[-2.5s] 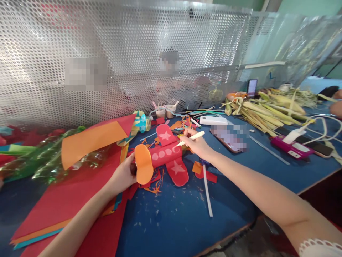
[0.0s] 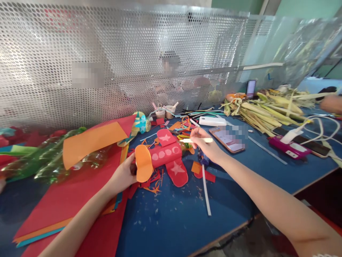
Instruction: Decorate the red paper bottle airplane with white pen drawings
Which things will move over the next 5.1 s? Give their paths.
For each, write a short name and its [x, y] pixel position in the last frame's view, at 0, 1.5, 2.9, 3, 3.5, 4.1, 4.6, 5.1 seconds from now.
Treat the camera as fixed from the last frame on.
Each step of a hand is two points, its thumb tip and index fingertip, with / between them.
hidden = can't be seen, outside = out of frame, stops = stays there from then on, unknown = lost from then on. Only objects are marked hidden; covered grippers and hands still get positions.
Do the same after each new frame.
white pen: [196, 141] [192, 145] stops
right hand: [189, 136]/[192, 140] [185, 143]/[191, 146] stops

